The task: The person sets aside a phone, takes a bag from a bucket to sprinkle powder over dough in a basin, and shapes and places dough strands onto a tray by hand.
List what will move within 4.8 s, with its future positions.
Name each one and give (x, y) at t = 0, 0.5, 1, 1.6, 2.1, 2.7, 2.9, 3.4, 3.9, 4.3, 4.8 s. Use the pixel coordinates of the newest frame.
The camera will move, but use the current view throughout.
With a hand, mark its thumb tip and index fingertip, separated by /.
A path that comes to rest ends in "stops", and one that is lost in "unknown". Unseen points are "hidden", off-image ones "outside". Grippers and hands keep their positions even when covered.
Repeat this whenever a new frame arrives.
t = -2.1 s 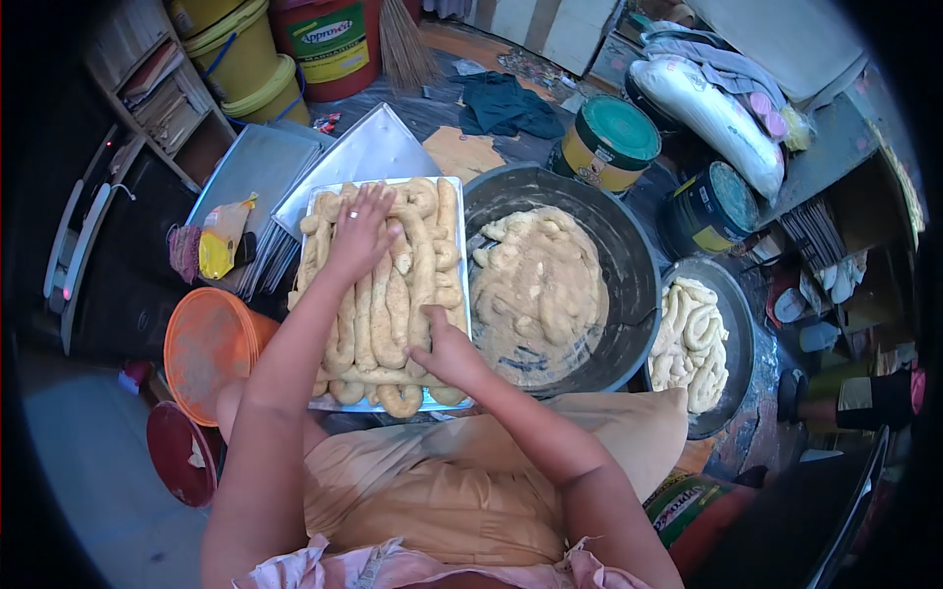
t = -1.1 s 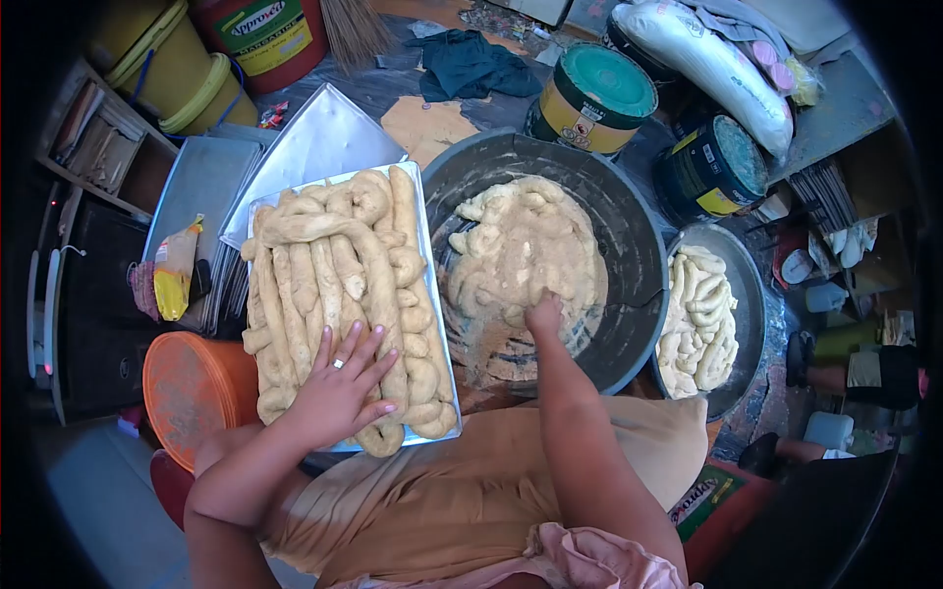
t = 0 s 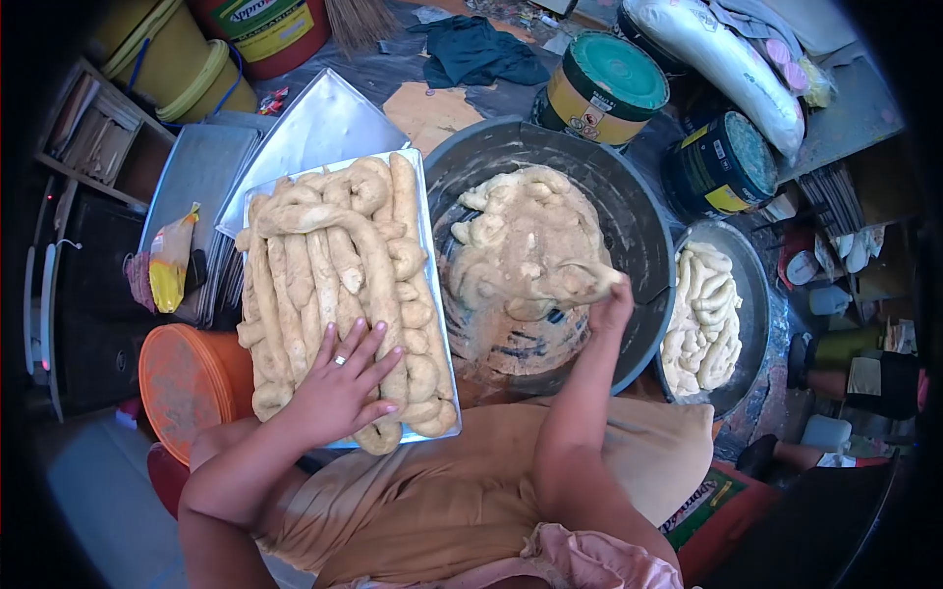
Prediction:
long dough strand: (578, 283) (593, 217) (504, 261) (535, 209) (520, 244) (520, 244) (519, 240) (519, 254) (525, 243) (534, 252) (507, 302)
right hand: (615, 283)/(613, 269) (613, 212)/(608, 191) (520, 296)/(527, 284) (572, 203)/(564, 196) (487, 342)/(527, 349) (493, 291)/(497, 287) (542, 246)/(542, 234) (532, 275)/(539, 264) (547, 266)/(569, 255) (511, 285)/(522, 267) (515, 263)/(520, 265)

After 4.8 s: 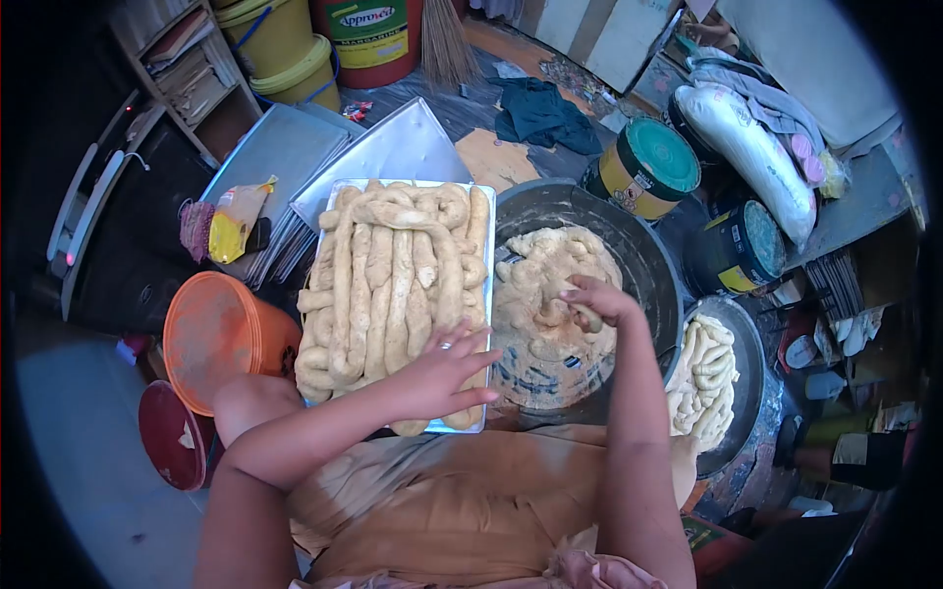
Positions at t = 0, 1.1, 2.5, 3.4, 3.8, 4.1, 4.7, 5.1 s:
long dough strand: (563, 306) (366, 97) (401, 261) (433, 260) (393, 269) (400, 270) (399, 257) (397, 265)
right hand: (560, 293)/(562, 296) (542, 356)/(545, 344) (469, 253)/(472, 238) (551, 244)/(571, 244) (439, 299)/(442, 252) (445, 293)/(455, 254) (414, 276)/(425, 224) (578, 309)/(597, 293)

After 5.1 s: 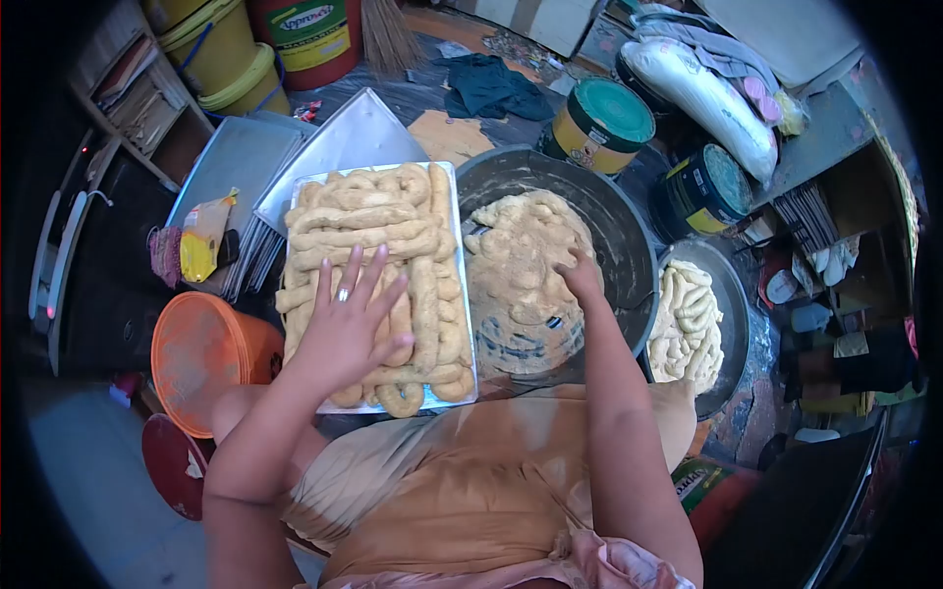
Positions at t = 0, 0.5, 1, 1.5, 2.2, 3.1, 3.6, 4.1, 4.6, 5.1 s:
long dough strand: hidden hidden (555, 213) (544, 209) (554, 180) (555, 267) (556, 269) (556, 272) (538, 258) (566, 247)
left hand: (406, 332)/(400, 272) (432, 350)/(430, 301) unknown
right hand: (551, 268)/(567, 249) (557, 277)/(564, 263) (559, 221)/(567, 201) (545, 215)/(548, 208) (576, 179)/(576, 171) (494, 288)/(494, 267) (491, 284)/(497, 259) (524, 238)/(544, 231) (530, 253)/(529, 252) (564, 247)/(567, 244)

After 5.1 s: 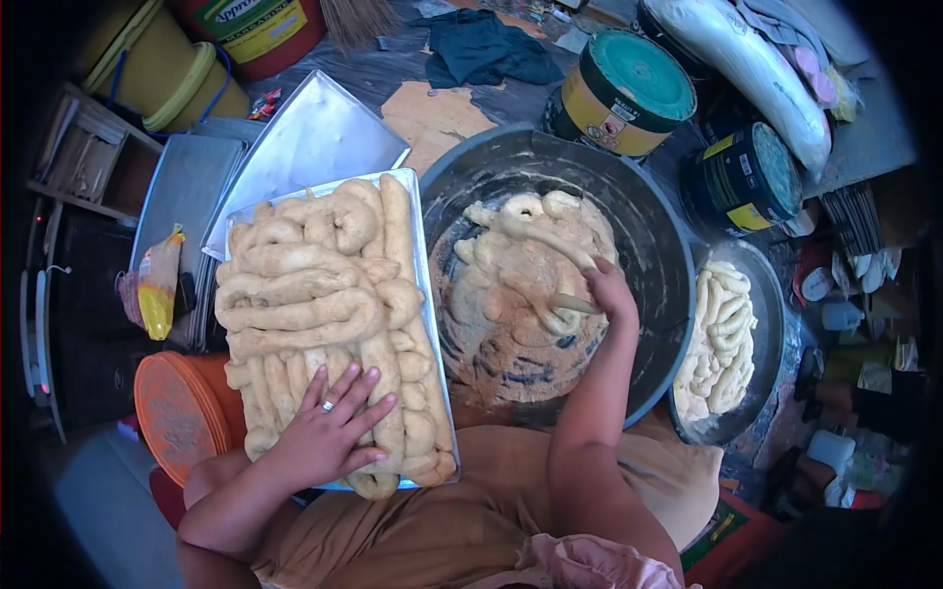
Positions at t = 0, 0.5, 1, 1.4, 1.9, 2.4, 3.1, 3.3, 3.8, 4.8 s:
long dough strand: (581, 265) (564, 278) (561, 296) (545, 294) (522, 292) (521, 294) (525, 340) (517, 404) (460, 424) (282, 501)
right hand: (578, 269)/(582, 259) (511, 269)/(524, 244) (484, 293)/(505, 265) (500, 270)/(509, 255) (499, 329)/(504, 299) (471, 329)/(495, 301) (567, 308)/(541, 308) (587, 343)/(535, 364) (574, 301)/(553, 298) (316, 556)/(290, 508)

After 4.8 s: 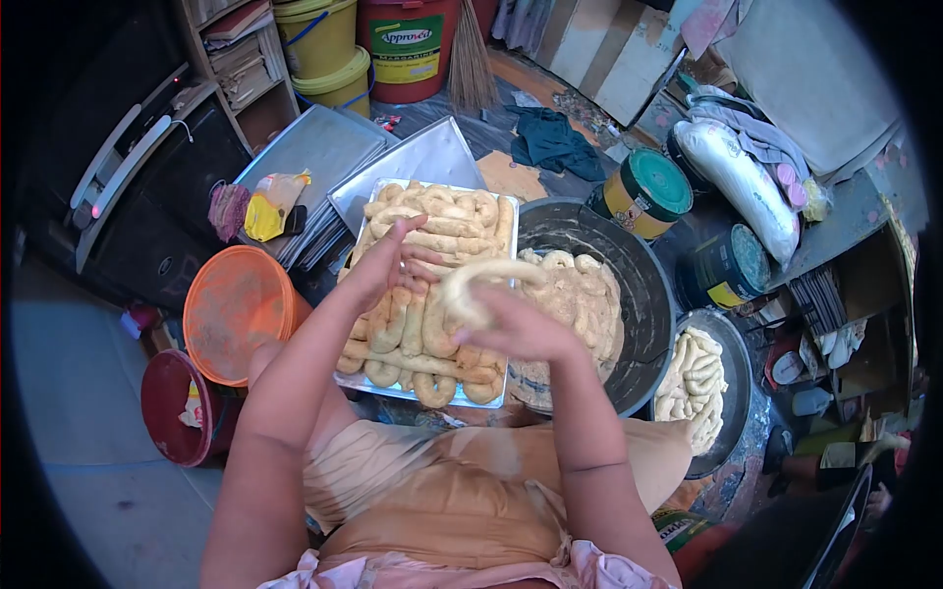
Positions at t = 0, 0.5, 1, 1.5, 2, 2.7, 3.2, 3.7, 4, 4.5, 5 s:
long dough strand: (474, 277) (468, 307) (386, 248) (377, 262) (400, 293) (429, 299) (449, 292) (436, 282) stops
left hand: (413, 229)/(426, 227) (478, 300)/(473, 267) (310, 187)/(315, 173) (287, 215)/(292, 183) (369, 307)/(382, 257) (372, 309)/(390, 276) (445, 328)/(452, 276) (474, 342)/(487, 295) (471, 345)/(483, 304) (467, 343)/(479, 313) (471, 340)/(486, 304)
right hand: (466, 332)/(459, 298) (427, 371)/(418, 342) (497, 323)/(494, 282) (498, 302)/(501, 282) (448, 336)/(433, 303) (472, 322)/(479, 304) (457, 322)/(477, 279) (562, 353)/(575, 350) (603, 338)/(614, 334) (602, 287)/(611, 283) (616, 263)/(608, 267)

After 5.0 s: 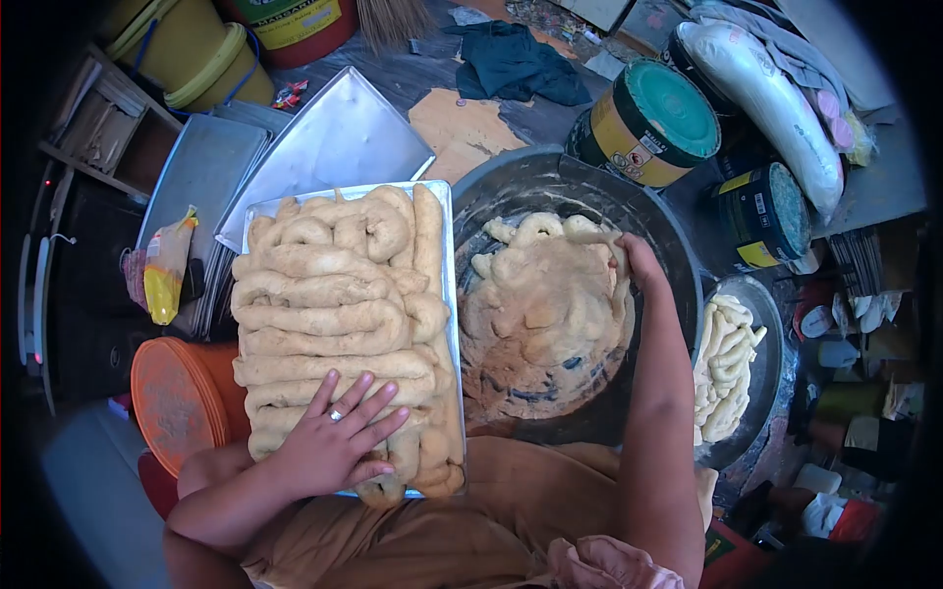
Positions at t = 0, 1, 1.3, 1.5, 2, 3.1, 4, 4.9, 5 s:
long dough strand: (604, 244) (548, 303) (552, 301) (556, 294) (542, 284) (561, 315) (513, 308) (554, 298) (551, 298)
right hand: (620, 241)/(609, 247) (552, 369)/(564, 354) (579, 299)/(602, 293) (565, 284)/(585, 279) (542, 275)/(543, 254) (555, 305)/(560, 296) (507, 333)/(533, 315) (586, 295)/(598, 285) (585, 337)/(603, 335)

